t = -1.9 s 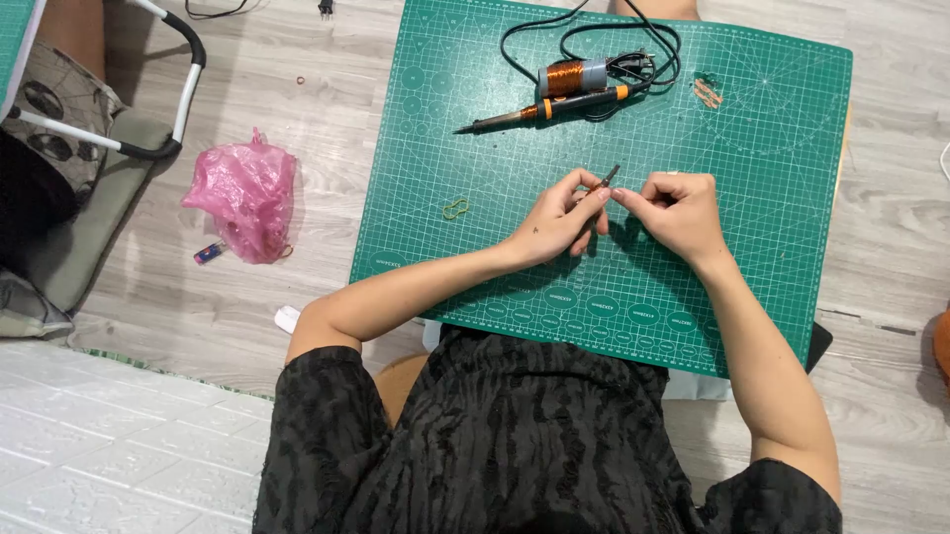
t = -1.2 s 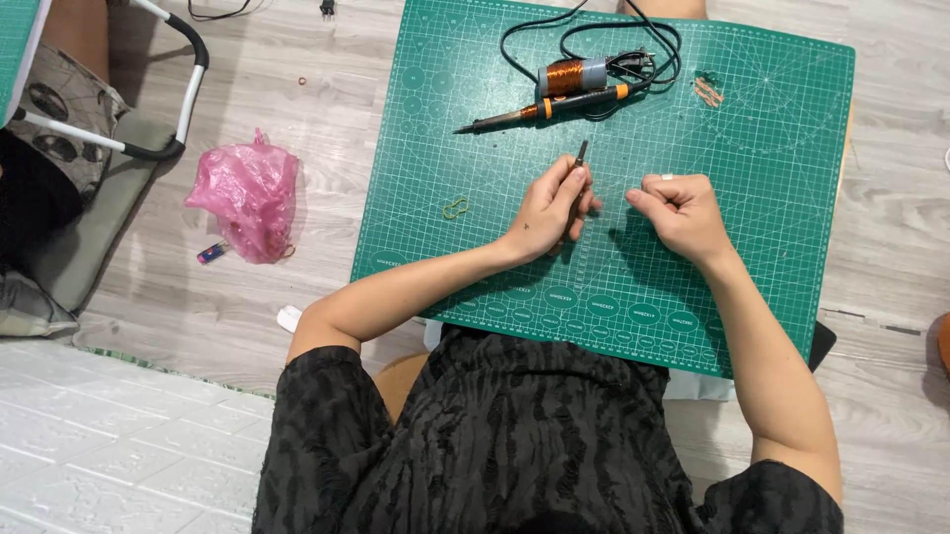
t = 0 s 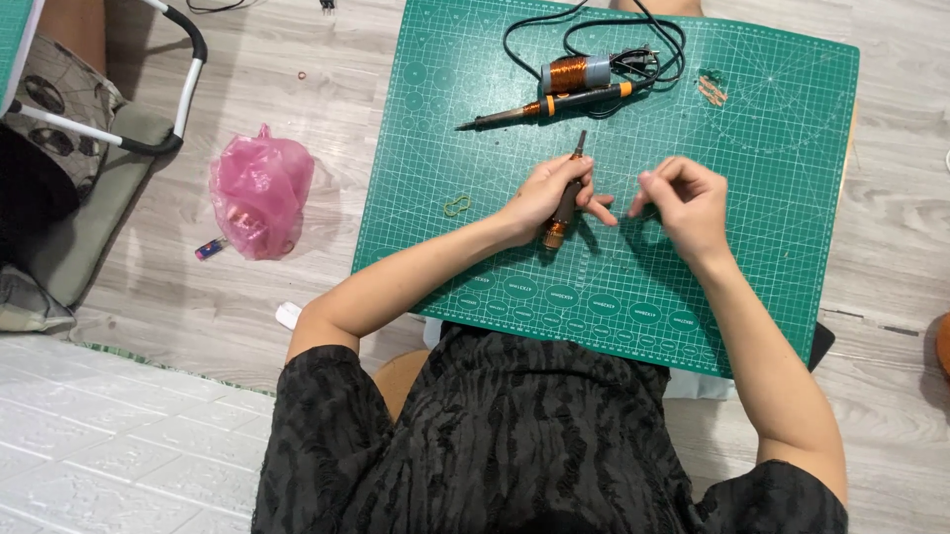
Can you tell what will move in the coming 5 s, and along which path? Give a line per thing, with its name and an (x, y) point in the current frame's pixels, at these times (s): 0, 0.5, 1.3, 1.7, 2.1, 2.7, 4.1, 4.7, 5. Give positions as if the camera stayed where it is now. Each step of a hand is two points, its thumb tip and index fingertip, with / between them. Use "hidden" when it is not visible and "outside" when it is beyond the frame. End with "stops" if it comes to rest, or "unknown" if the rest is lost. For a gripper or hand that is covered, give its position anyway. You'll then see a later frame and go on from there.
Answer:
left hand: (587, 157)/(585, 182) (587, 155)/(587, 178) (580, 147)/(584, 168) (569, 142)/(575, 161) (564, 136)/(570, 156) (574, 143)/(575, 161) (564, 139)/(569, 157) (572, 141)/(573, 161) (575, 146)/(577, 165)
right hand: (641, 176)/(652, 203) (621, 193)/(628, 196) (598, 205)/(604, 214) (585, 230)/(590, 237) (583, 243)/(584, 250) (656, 174)/(669, 186) (569, 258)/(572, 265) (662, 192)/(699, 208) (664, 182)/(672, 186)

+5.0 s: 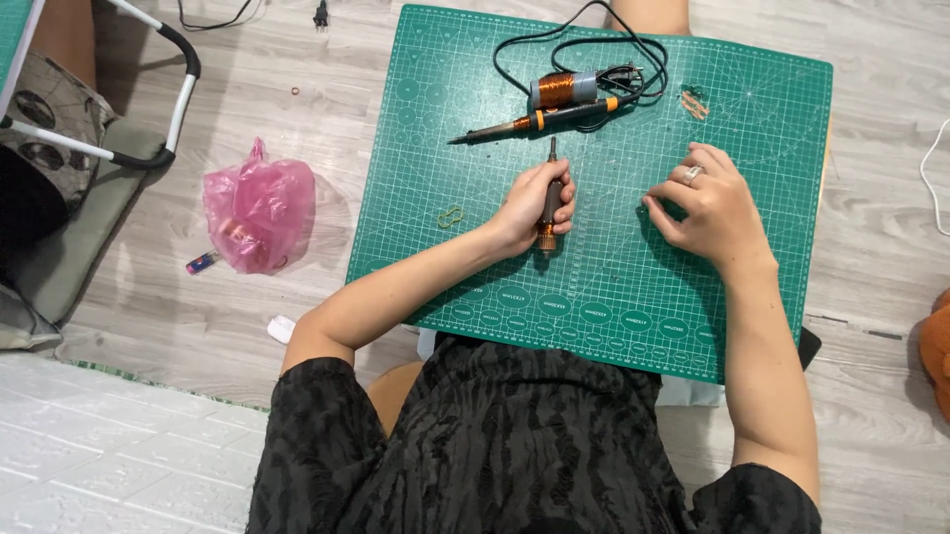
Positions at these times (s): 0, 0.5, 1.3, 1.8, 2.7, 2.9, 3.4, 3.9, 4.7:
right hand: (648, 191)/(656, 194) (574, 242)/(580, 238) (625, 204)/(621, 209) (654, 194)/(680, 190) (584, 239)/(579, 237) (586, 234)/(576, 226) (569, 259)/(561, 261) (681, 168)/(708, 217) (705, 177)/(727, 206)

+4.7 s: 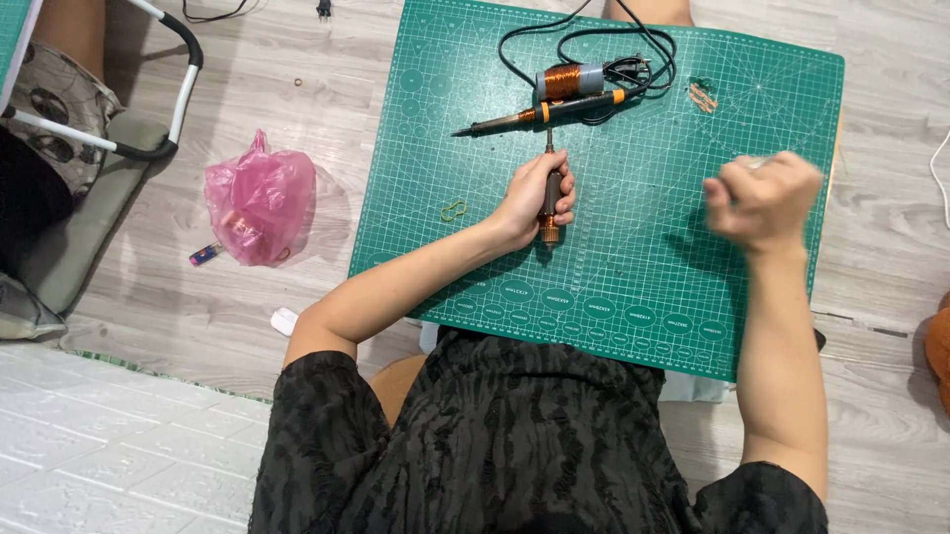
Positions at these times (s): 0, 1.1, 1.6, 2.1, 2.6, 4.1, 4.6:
black and copper precision screwdriver: (551, 190) (548, 188) (549, 188) (550, 190) (550, 190) (576, 204) (577, 218)
left hand: (563, 153)/(564, 172) (558, 148)/(561, 165) (561, 152)/(562, 171) (561, 152)/(562, 170) (563, 152)/(562, 170) (594, 207)/(587, 202) (603, 223)/(596, 215)
right hand: (711, 170)/(733, 200) (556, 268)/(558, 270) (690, 169)/(717, 218) (765, 160)/(785, 190) (777, 170)/(786, 144) (604, 211)/(599, 213) (611, 212)/(604, 212)

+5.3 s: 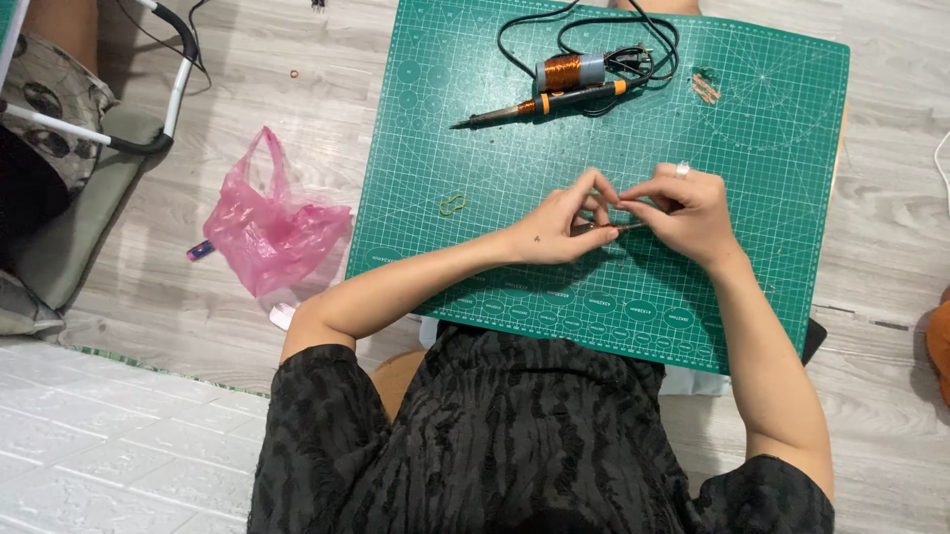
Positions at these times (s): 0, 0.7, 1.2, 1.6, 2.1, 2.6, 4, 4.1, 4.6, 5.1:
left hand: (612, 228)/(613, 198) (608, 207)/(608, 203) (594, 187)/(599, 192) (598, 208)/(610, 195) (603, 223)/(618, 209) (600, 209)/(612, 210) (600, 210)/(617, 192) (601, 212)/(618, 192) (604, 217)/(624, 184) (610, 222)/(625, 223)
right hand: (622, 201)/(626, 198) (627, 192)/(630, 194) (631, 207)/(620, 210) (618, 210)/(620, 198) (618, 203)/(629, 208) (628, 198)/(635, 205) (628, 207)/(617, 211) (625, 206)/(617, 205) (630, 193)/(625, 196) (632, 189)/(647, 196)

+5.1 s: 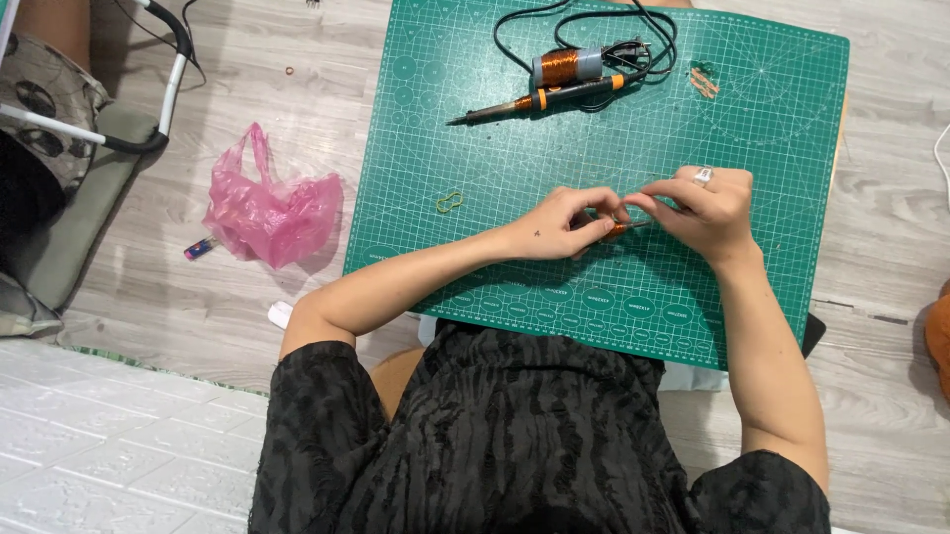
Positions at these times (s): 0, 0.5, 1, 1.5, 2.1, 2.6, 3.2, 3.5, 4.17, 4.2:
black and copper precision screwdriver: (601, 228) (599, 217) (592, 202) (604, 234) (604, 234) (598, 216) (602, 224) (603, 235) (603, 227) (603, 225)
left hand: (608, 219)/(623, 219) (603, 205)/(616, 204) (589, 187)/(605, 182) (606, 225)/(625, 186) (610, 225)/(629, 215) (603, 201)/(616, 201) (604, 212)/(616, 187) (608, 228)/(623, 185) (610, 213)/(625, 214) (608, 210)/(625, 212)
right hand: (630, 185)/(645, 192) (648, 177)/(638, 182) (637, 194)/(621, 198) (630, 196)/(640, 198) (639, 188)/(644, 190) (647, 184)/(641, 190) (631, 198)/(629, 192) (627, 201)/(635, 202) (637, 192)/(639, 196) (638, 193)/(639, 196)

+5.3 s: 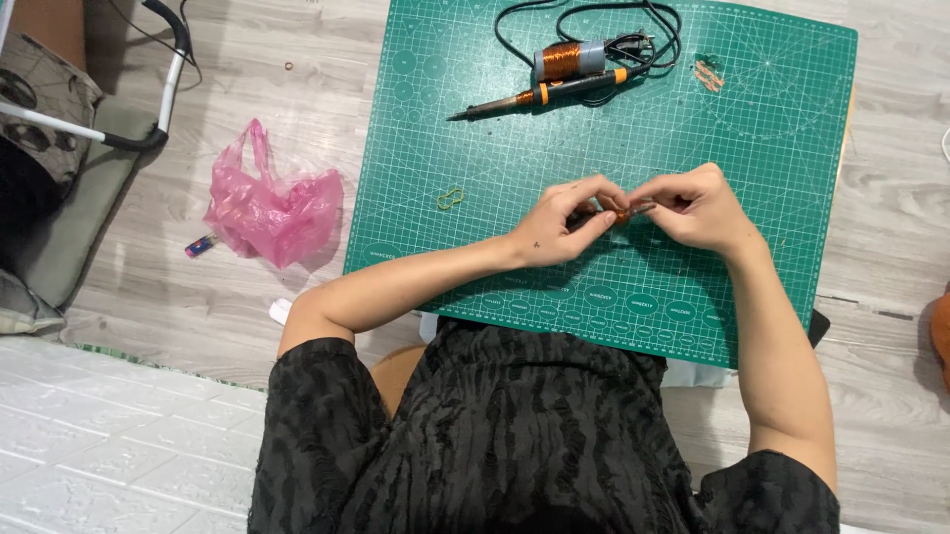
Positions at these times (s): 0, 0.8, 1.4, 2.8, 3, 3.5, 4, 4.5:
black and copper precision screwdriver: (607, 218) (608, 232) (609, 229) (604, 215) (607, 217) (612, 229) (605, 213) (587, 186)
left hand: (612, 213)/(629, 205) (616, 228)/(628, 190) (616, 224)/(630, 214) (611, 205)/(622, 207) (610, 206)/(621, 196) (618, 222)/(635, 211) (614, 206)/(627, 201) (591, 175)/(611, 171)
right hand: (643, 204)/(631, 204) (634, 192)/(642, 192) (635, 189)/(647, 192) (644, 180)/(641, 177) (647, 178)/(651, 176) (637, 187)/(647, 192) (650, 172)/(645, 182) (637, 185)/(623, 191)

